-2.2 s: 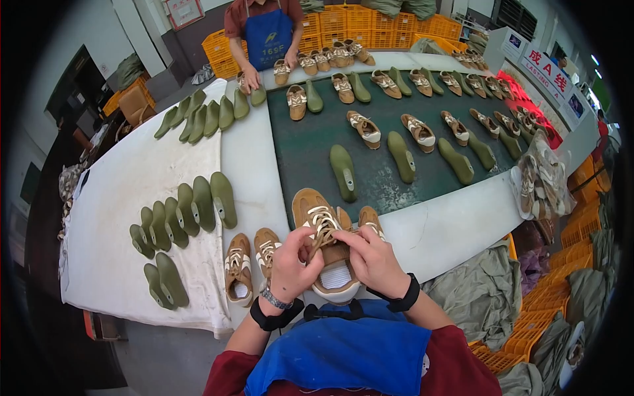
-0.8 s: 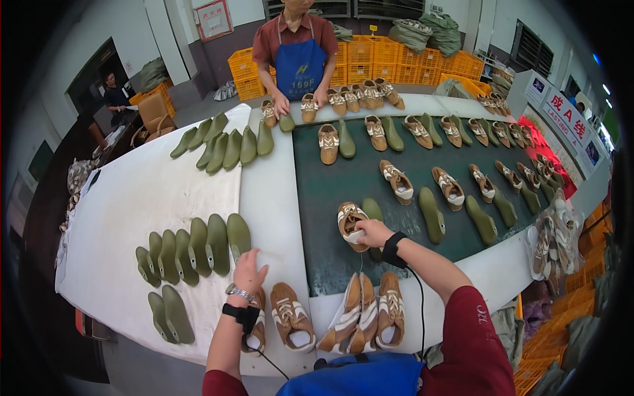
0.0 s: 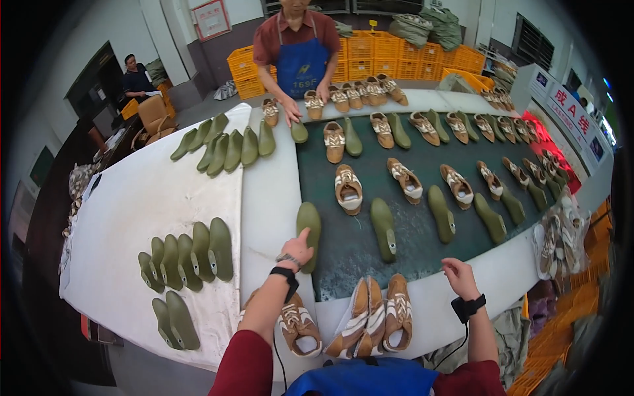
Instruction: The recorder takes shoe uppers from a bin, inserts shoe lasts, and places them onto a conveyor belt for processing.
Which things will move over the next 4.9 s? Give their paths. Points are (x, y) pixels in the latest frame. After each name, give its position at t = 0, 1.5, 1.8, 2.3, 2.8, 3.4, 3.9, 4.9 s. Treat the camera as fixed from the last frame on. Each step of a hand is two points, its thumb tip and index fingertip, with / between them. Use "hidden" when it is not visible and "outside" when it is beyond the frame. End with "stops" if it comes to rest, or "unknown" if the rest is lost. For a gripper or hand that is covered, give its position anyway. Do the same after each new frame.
green shoe last: (308, 233) (341, 266) stops
tan shoe upper with white stripes: (397, 312) (378, 305) (377, 316) (373, 297) (370, 336) (373, 301) (370, 315) (329, 233)
tan shoe upper with white stripes: (248, 309) (248, 309) (248, 309) (248, 309) (248, 309) (248, 309) (248, 309) (254, 322)
left hand: (309, 249)/(306, 231) (389, 329)/(401, 320) (380, 346)/(390, 345) (380, 335)/(381, 324) (292, 301)/(298, 288) (357, 325)/(353, 318) (330, 307)/(314, 287) (256, 329)/(248, 318)
right hand: (445, 269)/(442, 263) (410, 322)/(423, 303) (417, 321)/(431, 306) (403, 331)/(393, 326) (407, 369)/(409, 377) (401, 331)/(404, 322) (426, 310)/(413, 314) (336, 252)/(338, 247)

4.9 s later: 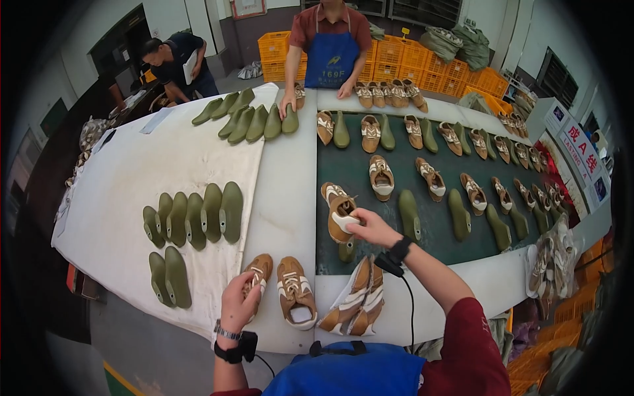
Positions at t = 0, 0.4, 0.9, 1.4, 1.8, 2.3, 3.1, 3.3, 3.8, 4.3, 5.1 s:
tan shoe upper with white stripes: (340, 211) (325, 181) (346, 189) stops
tan shoe upper with white stripes: (296, 292) (296, 292) (296, 292) (296, 292) (283, 287) (276, 288) stops
tan shoe upper with white stripes: (347, 297) (347, 297) (347, 297) (366, 305) (391, 341) (391, 341) hidden hidden hidden hidden (374, 305)
tan shoe upper with white stripes: (369, 299) (369, 299) (369, 299) (377, 297) (404, 300) (386, 286) (373, 306) (375, 304) (374, 303) (370, 299) (417, 300)
left hand: (258, 288)/(252, 276) (248, 305)/(241, 296) (251, 307)/(237, 290) (358, 323)/(353, 300) (306, 315)/(304, 303) (379, 309)/(374, 284) (354, 300)/(354, 291) (351, 303)/(356, 288) (350, 302)/(362, 295) (344, 307)/(362, 296) (361, 309)/(363, 294)
right hand: (346, 226)/(348, 223) (336, 205)/(330, 191) (398, 287)/(395, 277) (373, 307)/(385, 288) (395, 322)/(407, 295) (378, 324)/(384, 321) (377, 308)/(377, 294) (381, 309)/(374, 297) (379, 309)/(372, 305) (387, 301)/(393, 285) (379, 315)/(382, 303)

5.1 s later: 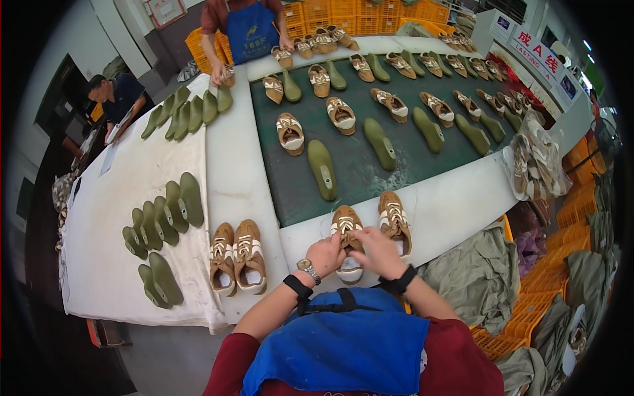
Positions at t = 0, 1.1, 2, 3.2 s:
green shoe last: (152, 286) (152, 286) (152, 286) (181, 274)
left hand: (340, 251)/(338, 235) (321, 246)/(333, 235) (187, 266)/(168, 253) (191, 286)/(173, 282)
right hand: (358, 250)/(356, 236) (346, 247)/(344, 238) (394, 249)/(391, 229) (211, 285)/(216, 278)

